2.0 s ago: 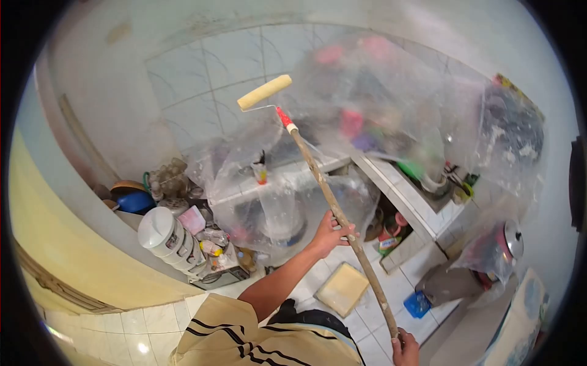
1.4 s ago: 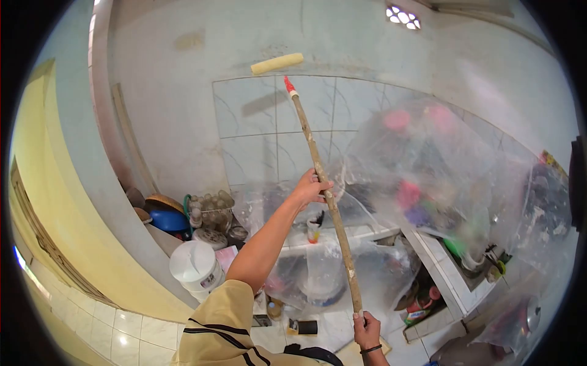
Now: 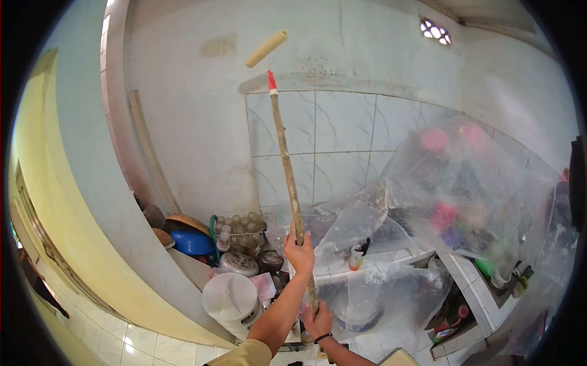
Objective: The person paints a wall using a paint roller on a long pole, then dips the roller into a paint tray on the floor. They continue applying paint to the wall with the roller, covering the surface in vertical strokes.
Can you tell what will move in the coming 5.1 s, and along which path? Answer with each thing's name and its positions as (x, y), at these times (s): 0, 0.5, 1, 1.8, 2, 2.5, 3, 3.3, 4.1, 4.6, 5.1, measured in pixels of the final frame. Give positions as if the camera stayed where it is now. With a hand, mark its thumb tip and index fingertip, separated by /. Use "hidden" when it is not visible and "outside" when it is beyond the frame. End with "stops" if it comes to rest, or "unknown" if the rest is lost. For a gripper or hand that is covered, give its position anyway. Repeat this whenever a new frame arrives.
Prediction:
paint roller on a long wooden pole: (293, 197) (276, 183) (275, 181) (277, 177) (277, 177) (272, 175) (271, 178) (270, 170) (262, 155) (266, 182) (262, 161)
left hand: (304, 232)/(292, 223) (281, 224)/(283, 223) (282, 220)/(284, 216) (284, 217)/(286, 213) (283, 217)/(286, 214) (279, 217)/(282, 216) (275, 209)/(280, 215) (274, 194)/(279, 198) (262, 226)/(276, 230) (278, 269)/(286, 276) (273, 242)/(280, 251)
right hand: (309, 305)/(315, 306) (287, 289)/(291, 296) (289, 282)/(295, 288) (289, 273)/(294, 276) (291, 276)/(295, 281) (282, 242)/(286, 240) (276, 230)/(279, 233) (276, 215)/(278, 221) (264, 179)/(265, 192) (269, 218)/(272, 227) (264, 186)/(267, 199)

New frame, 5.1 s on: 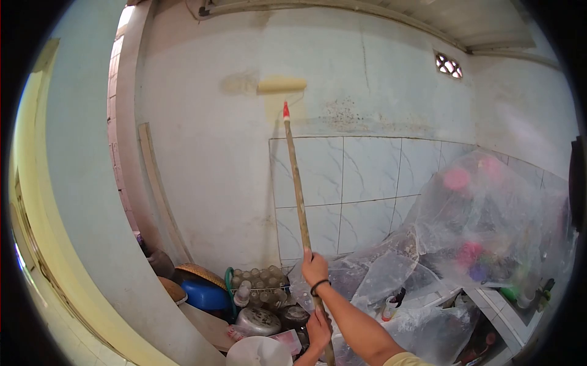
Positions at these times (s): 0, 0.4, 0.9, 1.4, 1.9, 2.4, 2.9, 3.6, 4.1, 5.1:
paint roller on a long wooden pole: (303, 220) (296, 159) (294, 152) (302, 218) (298, 176) (285, 107) (293, 144) (292, 99) (302, 147) (309, 240)
left hand: (319, 309)/(326, 318) (309, 232)/(318, 247) (308, 224)/(316, 239) (322, 311)/(328, 318) (315, 253)/(322, 265) (296, 162)/(305, 181) (307, 215)/(314, 231) (305, 152)/(316, 177) (318, 214)/(328, 233) (328, 337)/(334, 342)
right hand: (306, 248)/(308, 261) (296, 168)/(295, 182) (294, 161)/(294, 175) (307, 256)/(309, 266) (299, 188)/(300, 202) (284, 110)/(285, 124) (293, 155)/(295, 167) (289, 102)/(287, 116) (299, 153)/(299, 165) (313, 288)/(316, 293)

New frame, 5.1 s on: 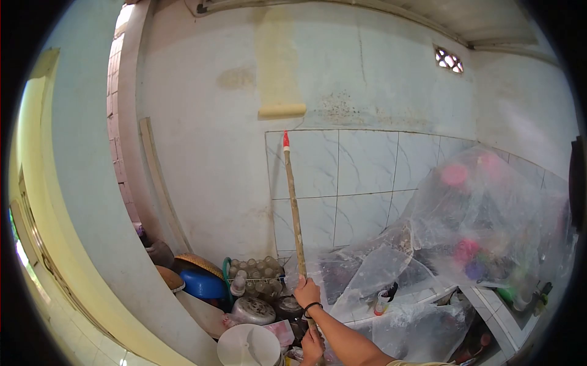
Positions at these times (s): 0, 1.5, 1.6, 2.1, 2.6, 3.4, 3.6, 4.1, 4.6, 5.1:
paint roller on a long wooden pole: (297, 231) (291, 232) (291, 233) (288, 218) (287, 176) (283, 94) (287, 108) (294, 189) (295, 225) (292, 204)
left hand: (312, 327)/(319, 332) (300, 336)/(309, 337) (301, 336)/(309, 338) (296, 317)/(302, 324) (297, 254)/(304, 268) (291, 146)/(305, 168) (297, 164)/(308, 185) (309, 271)/(315, 283) (308, 326)/(314, 327) (306, 293)/(311, 301)
right hand: (300, 277)/(304, 283) (293, 285)/(296, 292) (293, 290)/(295, 297) (287, 263)/(292, 271) (286, 191)/(290, 202) (282, 97)/(281, 112) (286, 111)/(287, 125) (295, 214)/(298, 223) (298, 276)/(301, 282) (294, 235)/(296, 246)

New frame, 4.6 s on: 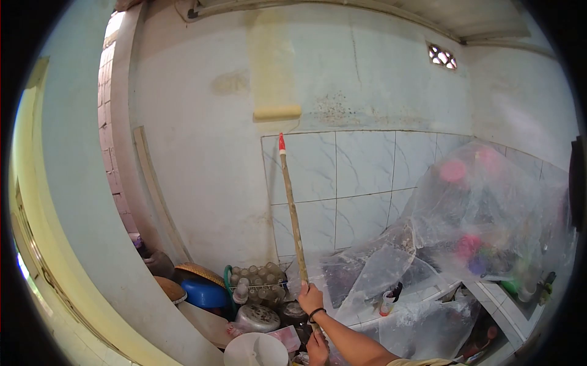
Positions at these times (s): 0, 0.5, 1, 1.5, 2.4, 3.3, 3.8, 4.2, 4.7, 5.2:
paint roller on a long wooden pole: (296, 231) (293, 210) (286, 141) (288, 95) (306, 211) (306, 159) (300, 99) (301, 150) (310, 211) (394, 229)
left hand: (315, 332)/(321, 333) (312, 300)/(317, 307) (303, 210)/(309, 227) (308, 149)/(312, 172) (333, 303)/(332, 309) (334, 232)/(332, 244) (334, 162)/(325, 175) (329, 222)/(323, 232) (341, 305)/(336, 310) (364, 267)/(356, 257)
right hand: (303, 283)/(306, 289) (297, 241)/(299, 253) (286, 147)/(285, 164) (288, 97)/(286, 113) (312, 241)/(310, 255) (309, 166)/(308, 184) (303, 101)/(302, 117) (305, 153)/(303, 173) (318, 244)/(317, 260) (403, 314)/(405, 318)

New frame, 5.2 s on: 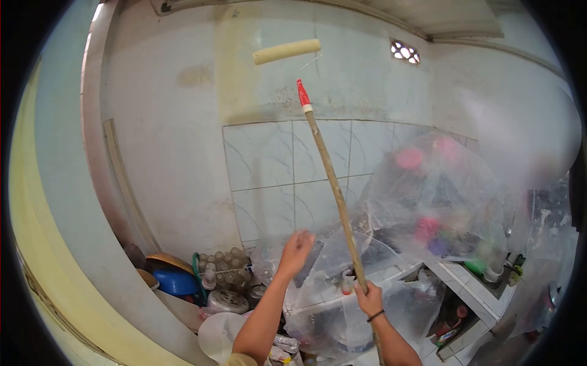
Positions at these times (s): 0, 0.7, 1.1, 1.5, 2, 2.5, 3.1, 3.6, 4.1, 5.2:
paint roller on a long wooden pole: (341, 206) (467, 299) (510, 340) hidden outside outside outside outside outside outside
left hand: (312, 239)/(306, 231) (452, 251)/(455, 253) (499, 296)/(500, 301) (488, 354)/(489, 359) outside outside outside outside outside outside
right hand: (356, 285)/(359, 289) outside unknown

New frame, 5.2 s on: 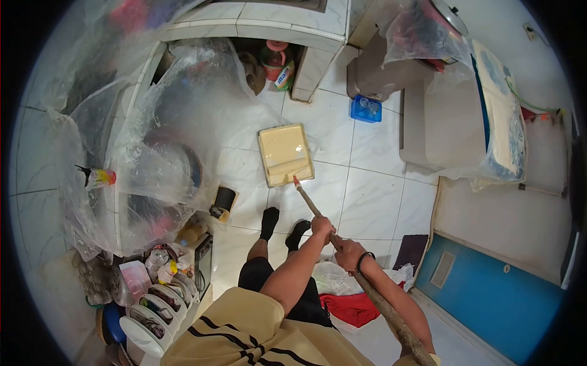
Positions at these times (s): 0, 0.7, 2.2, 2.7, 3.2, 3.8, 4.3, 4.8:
paint roller on a long wooden pole: (334, 240) (336, 248) (340, 241) (334, 231) (340, 241) (342, 242) (335, 232) (344, 246)
right hand: (340, 254)/(335, 243) (341, 262)/(338, 248) (347, 260)/(342, 250) (338, 244)/(333, 238) (346, 258)/(341, 250) (346, 260)/(341, 247) (337, 246)/(335, 234) (351, 261)/(344, 250)

